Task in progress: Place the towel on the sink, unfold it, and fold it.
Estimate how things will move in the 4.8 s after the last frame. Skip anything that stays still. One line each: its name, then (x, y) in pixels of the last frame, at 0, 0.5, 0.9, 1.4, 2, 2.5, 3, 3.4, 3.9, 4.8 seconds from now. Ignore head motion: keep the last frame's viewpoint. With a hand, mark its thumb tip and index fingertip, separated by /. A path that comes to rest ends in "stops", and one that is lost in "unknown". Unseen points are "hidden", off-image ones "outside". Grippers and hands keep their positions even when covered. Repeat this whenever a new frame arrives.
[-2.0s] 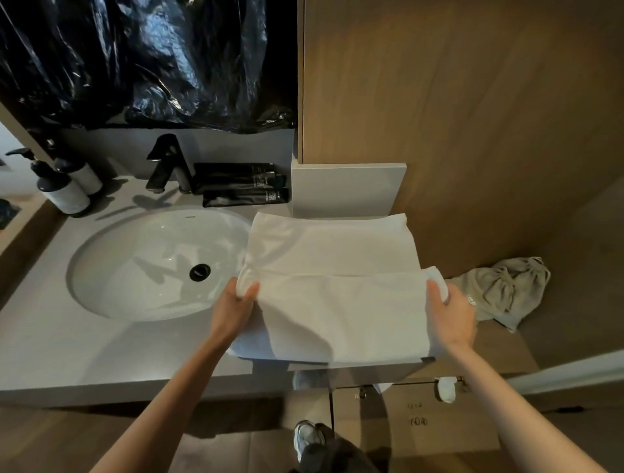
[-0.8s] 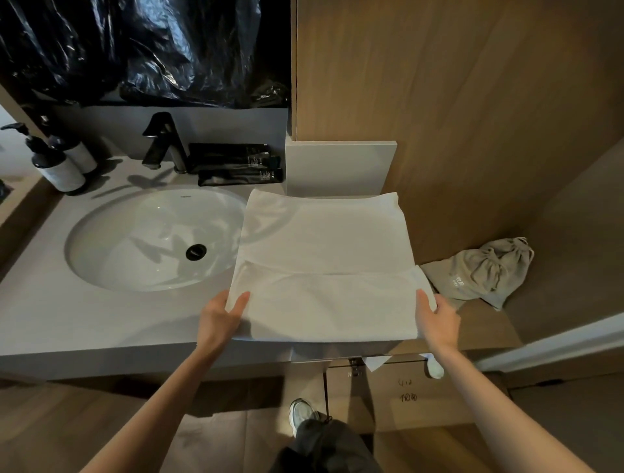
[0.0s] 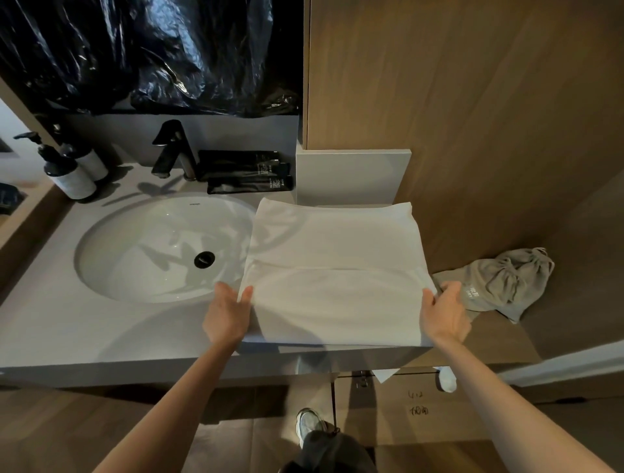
white towel: (338, 274) (338, 269) (339, 273) (342, 273) (340, 277) (340, 276) (342, 285) (344, 297) (345, 275) (344, 263)
left hand: (246, 289)/(233, 296) (329, 298)/(330, 270) (290, 290)/(293, 266) (269, 289)/(258, 266) (272, 288)/(261, 266) (307, 349)/(306, 297) (281, 366)/(300, 311) (261, 342)/(286, 333) (259, 252)/(247, 250) (267, 226)/(259, 225)
right hand: (429, 292)/(441, 292) (335, 292)/(338, 268) (374, 290)/(380, 264) (326, 289)/(330, 260) (393, 303)/(399, 274) (367, 351)/(363, 300) (404, 349)/(372, 319) (429, 351)/(413, 339) (435, 260)/(453, 252) (425, 236)/(427, 251)

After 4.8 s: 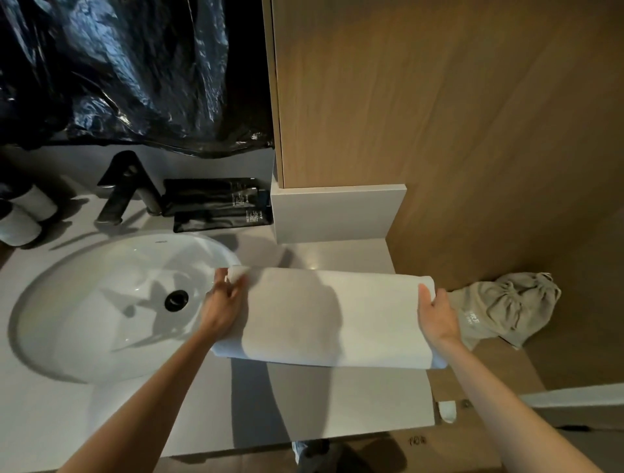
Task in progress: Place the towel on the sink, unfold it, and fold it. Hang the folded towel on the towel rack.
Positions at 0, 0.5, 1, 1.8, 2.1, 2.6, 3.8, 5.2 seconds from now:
left hand: (240, 277)/(231, 274) (236, 294)/(223, 299) (281, 298)/(274, 272) (292, 303)/(290, 275) (281, 303)/(273, 273) (274, 305)/(269, 274) (274, 305)/(268, 275) unknown
right hand: (423, 285)/(426, 298) (427, 293)/(433, 316) (378, 303)/(383, 273) (345, 314)/(350, 283) (378, 315)/(391, 284) (298, 316)/(303, 287) (401, 314)/(429, 290) unknown

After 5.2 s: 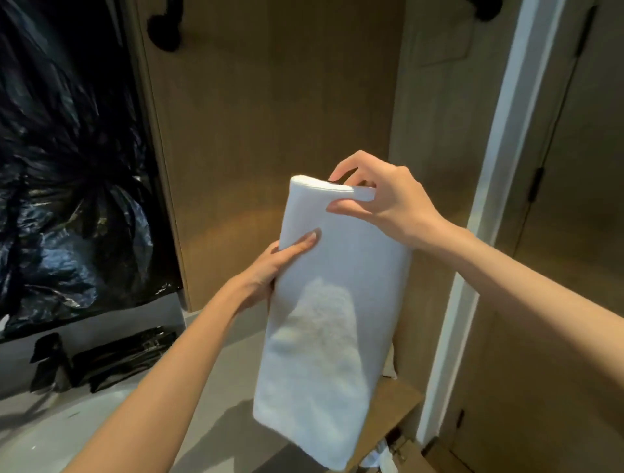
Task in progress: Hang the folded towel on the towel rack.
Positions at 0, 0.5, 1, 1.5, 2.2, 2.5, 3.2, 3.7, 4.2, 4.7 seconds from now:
white towel: (329, 320) (479, 223) (549, 131) (511, 73) (497, 1) (483, 11) (474, 27) stops
left hand: (325, 241)/(324, 242) (497, 129)/(475, 126) (567, 19)/(538, 24) outside (494, 10)/(477, 18) outside/(468, 8) outside (478, 13)/(461, 1) (449, 11)/outside (440, 23)/(432, 25)
right hand: (326, 208)/(335, 180) (513, 75)/(518, 57) (600, 35)/outside (561, 19)/outside outside outside outside outside (475, 7)/outside (472, 18)/outside

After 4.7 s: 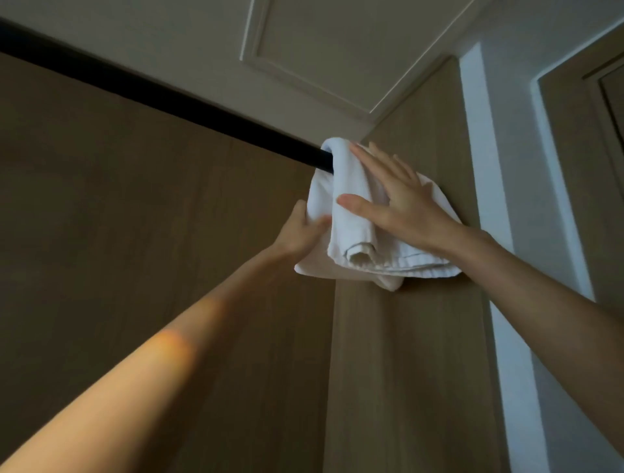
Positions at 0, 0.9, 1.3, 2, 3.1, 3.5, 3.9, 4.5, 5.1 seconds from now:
white towel: (371, 216) (383, 214) (399, 203) (397, 200) (400, 213) (400, 215) (394, 215) (402, 213) (442, 206)
left hand: (328, 214)/(318, 217) (336, 243)/(316, 233) (383, 223)/(338, 229) (330, 189)/(322, 209) (341, 258)/(340, 247) (376, 236)/(356, 239) (358, 235)/(343, 241) (355, 237)/(346, 248) (370, 238)/(330, 206)
right hand: (340, 196)/(350, 141) (408, 234)/(394, 218) (445, 206)/(432, 190) (420, 178)/(428, 170) (399, 268)/(376, 233) (383, 294)/(373, 239) (363, 258)/(396, 218) (394, 277)/(394, 214) (433, 303)/(441, 207)

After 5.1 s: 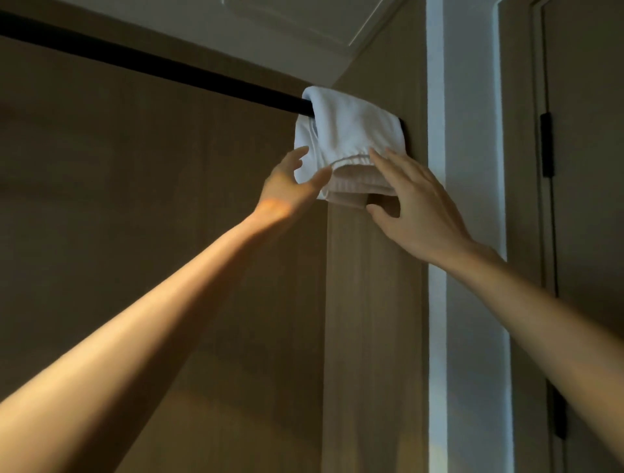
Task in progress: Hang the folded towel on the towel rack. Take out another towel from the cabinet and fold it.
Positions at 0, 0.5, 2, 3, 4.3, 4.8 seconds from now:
left hand: (332, 168)/(309, 147) (304, 310)/(293, 257) outside outside outside outside
right hand: (370, 203)/(374, 145) (369, 341)/(359, 274) outside outside outside outside

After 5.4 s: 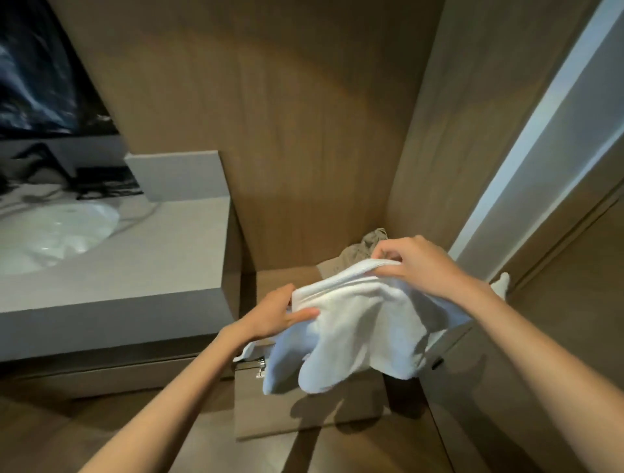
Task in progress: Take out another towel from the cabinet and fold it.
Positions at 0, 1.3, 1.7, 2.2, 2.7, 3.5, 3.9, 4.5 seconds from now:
white towel: (361, 327) (44, 309) (92, 287) (128, 269) (139, 257) (116, 254) (120, 261) (136, 238)
left hand: (322, 308)/(297, 308) outside outside/(10, 248) (65, 222)/(75, 222) (101, 212)/(104, 200) (143, 236)/(160, 221) (135, 234)/(155, 220) (138, 238)/(159, 223)
right hand: (367, 269)/(375, 268) (107, 263)/(104, 260) (161, 226)/(158, 222) (185, 202)/(186, 205) (198, 198)/(197, 194) (156, 216)/(156, 215) (167, 231)/(189, 224) (217, 174)/(217, 187)

